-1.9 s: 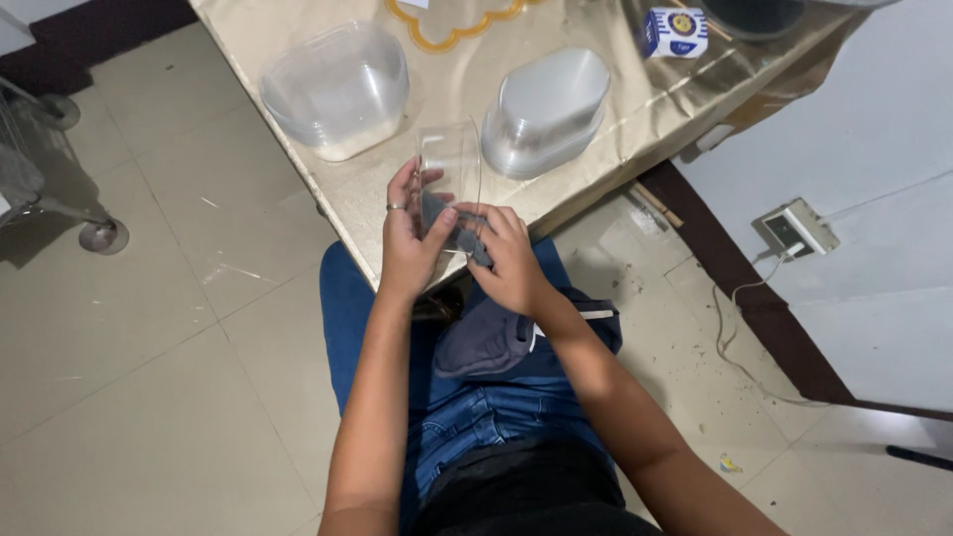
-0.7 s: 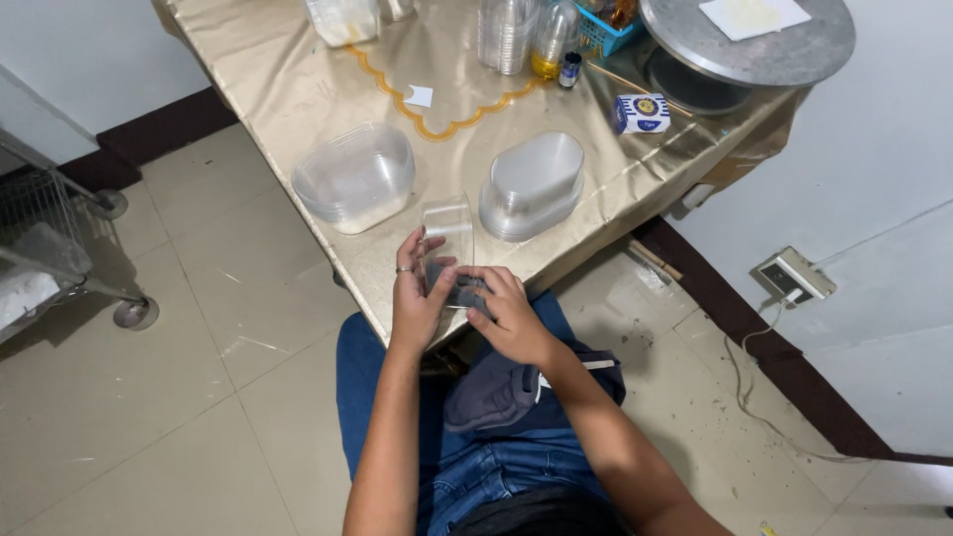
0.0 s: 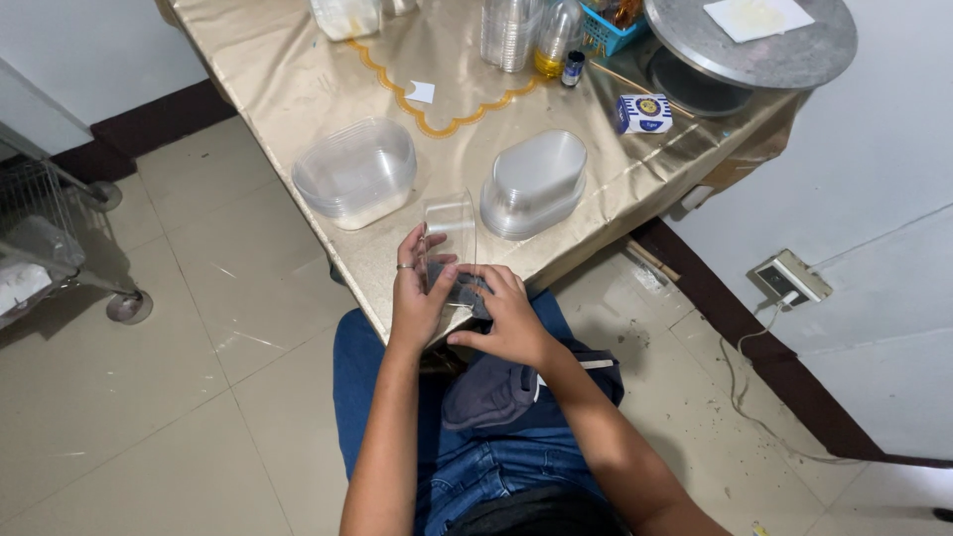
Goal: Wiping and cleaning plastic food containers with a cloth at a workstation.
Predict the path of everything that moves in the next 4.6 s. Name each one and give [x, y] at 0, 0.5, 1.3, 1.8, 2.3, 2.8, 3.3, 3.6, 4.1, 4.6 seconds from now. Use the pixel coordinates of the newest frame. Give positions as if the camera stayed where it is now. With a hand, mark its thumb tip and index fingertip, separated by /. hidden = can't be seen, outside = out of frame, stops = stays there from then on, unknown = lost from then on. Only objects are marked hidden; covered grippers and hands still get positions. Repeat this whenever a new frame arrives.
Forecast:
clear oval plastic container: [450, 249] [450, 249] [462, 270] [461, 271] [446, 272] [431, 264] [428, 257] [424, 254] [429, 251] [450, 260]
grey wiping cloth: [462, 286] [462, 286] [470, 280] [462, 284] [449, 304] [437, 276] [441, 282] [436, 287] [443, 287] [456, 263]
left hand: [454, 268]/[423, 225] [455, 267]/[422, 224] [471, 292]/[435, 233] [469, 299]/[440, 237] [441, 285]/[430, 237] [432, 285]/[390, 229] [435, 273]/[387, 223] [425, 265]/[388, 224] [427, 266]/[390, 225] [455, 278]/[406, 223]
right hand: [450, 344]/[457, 284] [450, 342]/[455, 278] [504, 292]/[478, 266] [513, 285]/[471, 277] [438, 350]/[438, 311] [482, 290]/[442, 265] [471, 290]/[444, 277] [457, 303]/[441, 294] [506, 276]/[446, 281] [532, 246]/[457, 256]

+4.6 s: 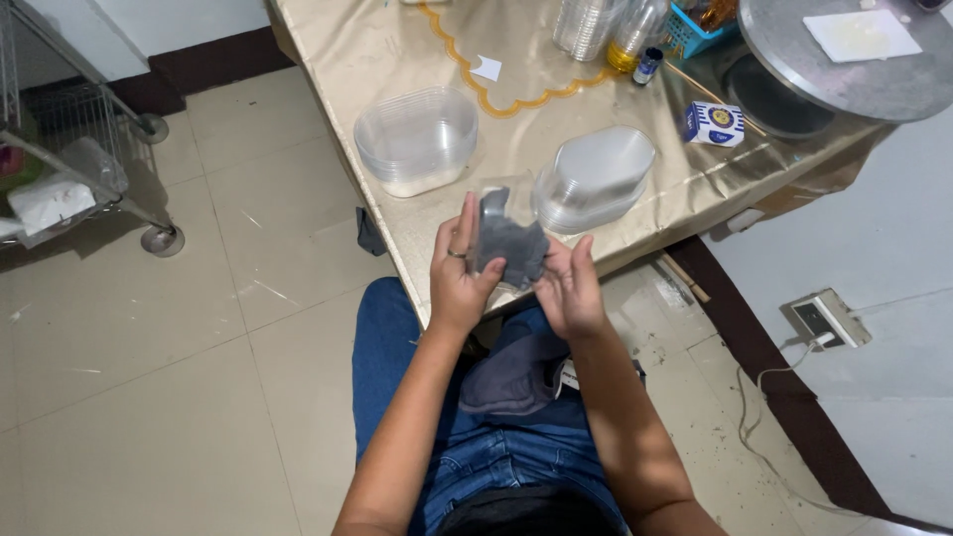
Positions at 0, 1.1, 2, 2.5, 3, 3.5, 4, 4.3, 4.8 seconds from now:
clear oval plastic container: [503, 238] [540, 238] [540, 239] [531, 236] [507, 229] [508, 229] [516, 228] [495, 274] [507, 278]
grey wiping cloth: [508, 243] [541, 249] [531, 258] [520, 266] [505, 258] [507, 260] [529, 231] [534, 252] [533, 263]
left hand: [508, 258]/[465, 194] [525, 288]/[507, 213] [521, 282]/[512, 214] [519, 269]/[495, 203] [503, 250]/[467, 197] [507, 253]/[469, 199] [425, 245]/[493, 209] [445, 231]/[514, 232] [481, 249]/[501, 222]
right hand: [590, 236]/[509, 236] [542, 240]/[539, 254] [541, 249]/[529, 268] [495, 292]/[506, 269] [492, 293]/[498, 261] [499, 282]/[502, 267] [552, 259]/[528, 243] [545, 283]/[525, 272] [524, 311]/[509, 273]

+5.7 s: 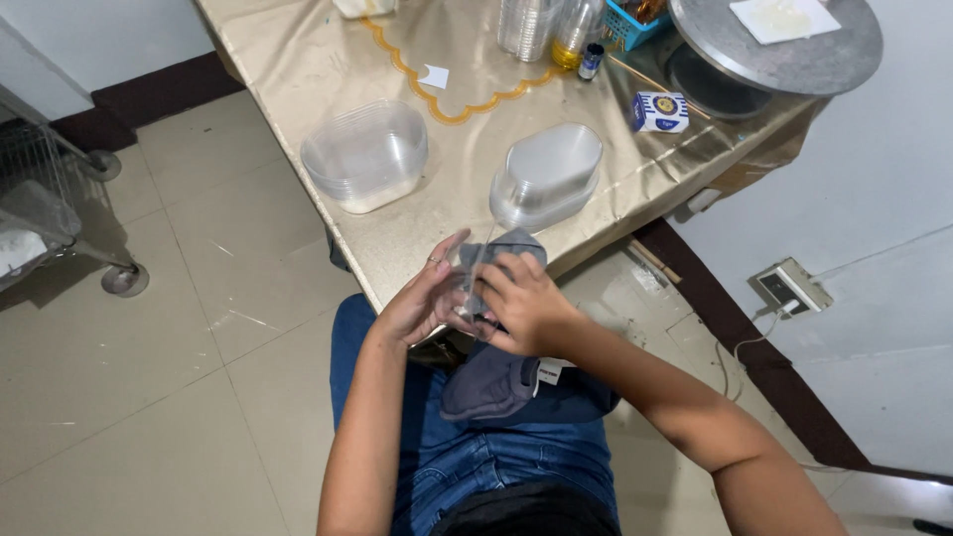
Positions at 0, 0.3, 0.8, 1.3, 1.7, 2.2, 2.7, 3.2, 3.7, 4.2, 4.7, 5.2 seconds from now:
clear oval plastic container: [475, 283] [474, 280] [472, 284] [471, 274] [482, 271] [453, 240] [474, 256] [470, 241] [470, 264] [474, 267] [474, 265] [474, 273]
grey wiping cloth: [499, 261] [495, 264] [496, 259] [489, 288] [497, 329] [476, 285] [487, 275] [478, 287] [472, 285] stops
left hand: [444, 260]/[464, 232] [447, 262]/[464, 231] [457, 268]/[464, 228] [463, 282]/[450, 220] [479, 304]/[450, 217] [463, 278]/[397, 210] [487, 303]/[442, 225] [470, 287]/[433, 223] [461, 294]/[439, 225] [454, 294]/[429, 218] [453, 292]/[440, 223] [444, 290]/[436, 219]
right hand: [482, 329]/[477, 285] [482, 334]/[468, 288] [492, 321]/[477, 273] [474, 355]/[467, 303] [487, 373]/[474, 331] [469, 320]/[461, 289] [488, 296]/[479, 283] [466, 324]/[464, 288] [471, 301]/[459, 287] [459, 318]/[459, 294] [456, 317]/[458, 294] [462, 312]/[459, 296]

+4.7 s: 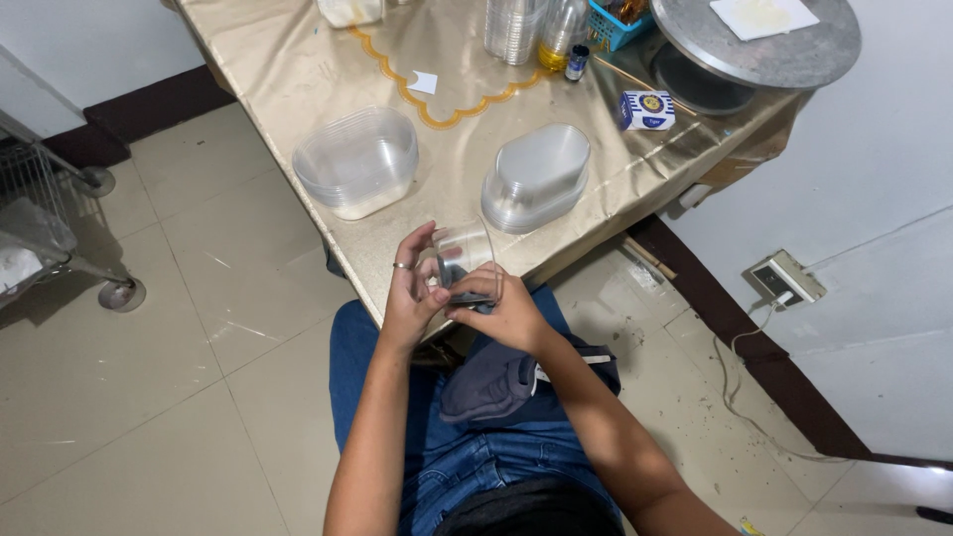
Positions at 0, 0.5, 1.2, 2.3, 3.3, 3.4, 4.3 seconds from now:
clear oval plastic container: [466, 266] [467, 274] [462, 272] [461, 270] [475, 263] [478, 263] [488, 274]
grey wiping cloth: [466, 289] [464, 289] [462, 263] [470, 276] [507, 294] stops
left hand: [445, 294]/[432, 227] [436, 292]/[428, 222] [447, 316]/[431, 219] [454, 305]/[433, 224] [474, 303]/[449, 231] [475, 303]/[450, 232] [489, 319]/[462, 237]
right hand: [451, 319]/[452, 296] [457, 314]/[454, 298] [468, 297]/[460, 269] [481, 302]/[470, 289] [552, 278]/[492, 278] [546, 268]/[494, 273] [521, 291]/[501, 281]

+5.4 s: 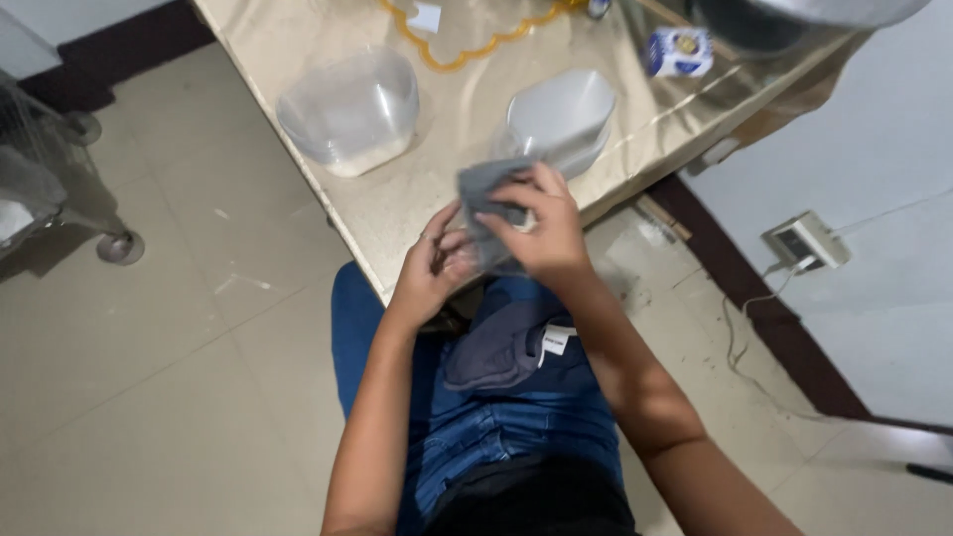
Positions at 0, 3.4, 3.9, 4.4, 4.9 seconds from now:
clear oval plastic container: [493, 231] [378, 308] [421, 167] [465, 155] [475, 164]
grey wiping cloth: [493, 199] [376, 316] [419, 177] [457, 144] [472, 157]
left hand: [476, 265]/[458, 204] [343, 326]/[344, 308] [403, 197]/[387, 172] [463, 207]/[425, 157] [455, 197]/[436, 139]

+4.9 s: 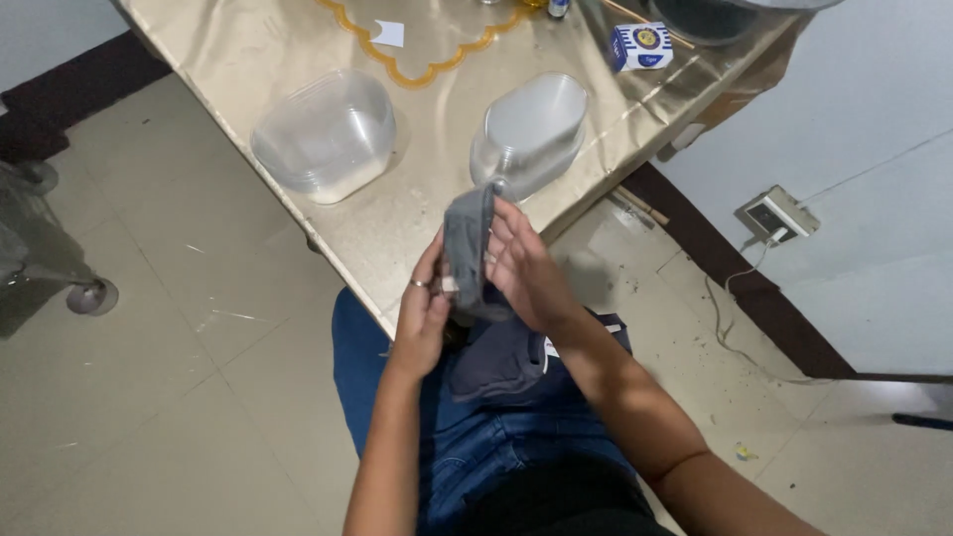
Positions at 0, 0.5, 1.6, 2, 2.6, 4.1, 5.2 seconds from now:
clear oval plastic container: [472, 256] [446, 257] [466, 259] [463, 257] [472, 261] [428, 237] [463, 258]
grey wiping cloth: [469, 249] [453, 295] [467, 237] [465, 253] [474, 255] [433, 263] [469, 294]
left hand: [452, 294]/[433, 230] [463, 287]/[406, 219] [447, 279]/[426, 220] [446, 274]/[433, 220] [462, 278]/[447, 224] [390, 248]/[388, 211] [463, 276]/[433, 222]
right hand: [512, 219]/[475, 197] [511, 274]/[449, 287] [469, 304]/[455, 250] [479, 306]/[448, 281] [486, 298]/[463, 291] [436, 303]/[419, 283] [500, 277]/[465, 273]

